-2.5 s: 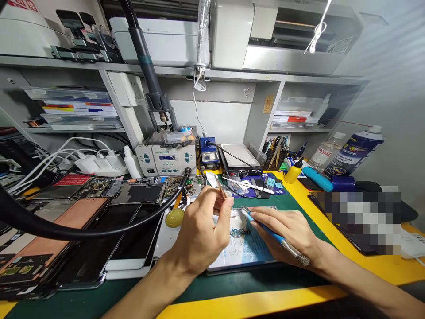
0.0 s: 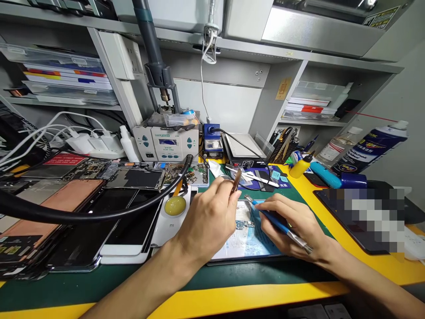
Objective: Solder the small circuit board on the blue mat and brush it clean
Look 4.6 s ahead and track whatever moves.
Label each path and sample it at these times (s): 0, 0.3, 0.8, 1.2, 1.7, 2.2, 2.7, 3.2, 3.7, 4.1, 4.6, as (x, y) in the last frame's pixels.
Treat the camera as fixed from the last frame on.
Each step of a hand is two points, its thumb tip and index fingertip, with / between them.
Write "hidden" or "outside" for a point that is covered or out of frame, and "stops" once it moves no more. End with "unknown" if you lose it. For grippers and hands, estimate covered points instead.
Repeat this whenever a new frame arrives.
blue-handled double-ended brush: (278, 225) (277, 231) (284, 231) (278, 225) (280, 234) (278, 224) (277, 231) (276, 233) (284, 229) (282, 218) (275, 231)
right hand: (264, 216)/(256, 211) (262, 220)/(258, 221) (266, 218)/(263, 220) (262, 213)/(257, 208) (263, 216)/(261, 219) (259, 214)/(255, 211) (258, 221)/(251, 219) (259, 224)/(252, 223) (267, 219)/(257, 216) (262, 209)/(257, 205) (260, 221)/(254, 218)

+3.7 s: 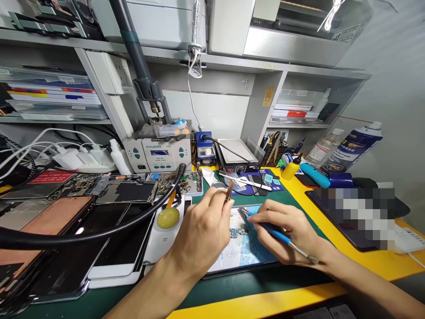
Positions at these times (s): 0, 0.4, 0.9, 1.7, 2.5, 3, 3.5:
blue-handled double-ended brush: (276, 235) (274, 224) (268, 237) (267, 233) (283, 185) (285, 180) (287, 184)
metal tweezers: (229, 191) (229, 193) (228, 193) (226, 196) (225, 194) (221, 196) (229, 187)
left hand: (229, 202)/(231, 205) (230, 202)/(232, 205) (229, 203)/(232, 203) (234, 204)/(232, 204) (229, 202)/(231, 204) (227, 203)/(225, 205) (237, 198)/(230, 197)
right hand: (260, 225)/(250, 223) (254, 215)/(249, 211) (254, 227)/(248, 225) (252, 229)/(244, 228) (266, 183)/(260, 185) (282, 182)/(285, 186) (276, 187)/(278, 184)

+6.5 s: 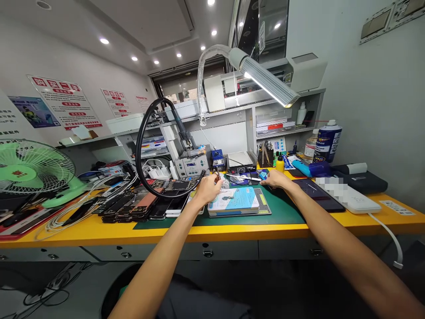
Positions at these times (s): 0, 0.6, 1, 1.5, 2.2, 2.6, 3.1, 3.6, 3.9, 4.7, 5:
blue-handled double-ended brush: (264, 175) (264, 176) (265, 164) (253, 168) (248, 173) (240, 173) (245, 173) stops
right hand: (262, 183)/(264, 181) (261, 182)/(264, 181) (259, 171)/(260, 171) (244, 170)/(250, 179) (239, 178)/(243, 189) (231, 178)/(237, 188) stops

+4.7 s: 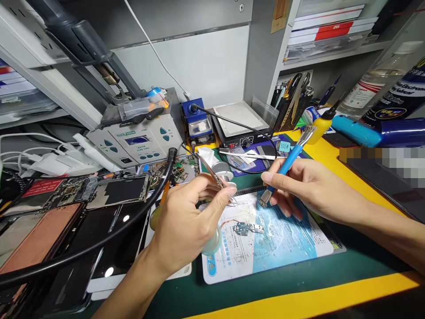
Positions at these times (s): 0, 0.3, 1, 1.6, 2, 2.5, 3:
blue-handled double-ended brush: (286, 166) (286, 165) (286, 166) (287, 165) (305, 159) (344, 180) outside
metal tweezers: (216, 179) (217, 177) (213, 177) (210, 176) (207, 171) (270, 165) (323, 162)
left hand: (232, 192)/(229, 194) (235, 189)/(230, 195) (234, 191)/(231, 195) (229, 180)/(226, 185) (227, 175)/(224, 177) (270, 192)/(259, 211) (293, 180)/(289, 178)
right hand: (259, 181)/(275, 200) (261, 181)/(269, 195) (260, 180)/(273, 200) (260, 178)/(271, 197) (268, 169)/(266, 183) (287, 176)/(273, 161) (350, 134)/(332, 141)

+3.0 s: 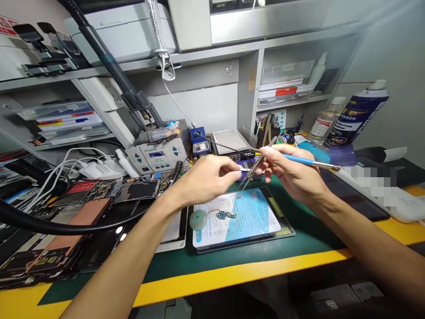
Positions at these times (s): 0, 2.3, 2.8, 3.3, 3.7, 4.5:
blue-handled double-ended brush: (299, 160) hidden hidden (293, 169) (301, 170) (277, 176)
metal tweezers: (256, 166) hidden hidden (250, 183) (256, 179) (202, 159)
left hand: (241, 174)/(245, 176) outside unknown

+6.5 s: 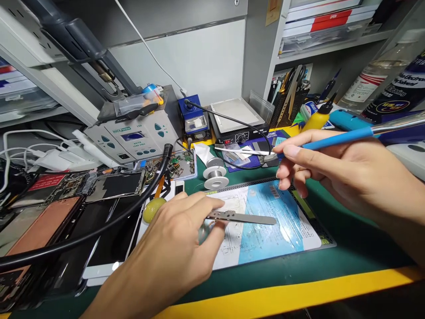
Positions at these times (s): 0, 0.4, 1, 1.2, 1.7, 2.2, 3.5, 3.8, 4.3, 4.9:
blue-handled double-ended brush: (335, 141) (332, 142) (330, 150) (327, 153) (293, 179) (298, 182) (304, 205) (305, 201) (299, 201) (304, 175)
metal tweezers: (238, 217) (241, 216) (241, 208) (242, 209) (244, 215) (246, 220) (247, 215) stops
small circuit board: (236, 220) (227, 221) (240, 214) (239, 214) (238, 213) (241, 214) (237, 211) stops
left hand: (216, 220)/(226, 211) (219, 220)/(226, 223) (223, 218)/(233, 216) (223, 219)/(233, 216) (222, 217)/(233, 218) (220, 218)/(231, 223) (220, 217)/(226, 226) stops
right hand: (285, 151)/(281, 157) (284, 152)/(279, 159) (282, 159)/(278, 169) (279, 166)/(276, 173) (263, 194)/(273, 202) (263, 200)/(275, 209) (261, 210)/(268, 223) (257, 208)/(265, 219) (254, 208)/(263, 218) (263, 185)/(271, 192)

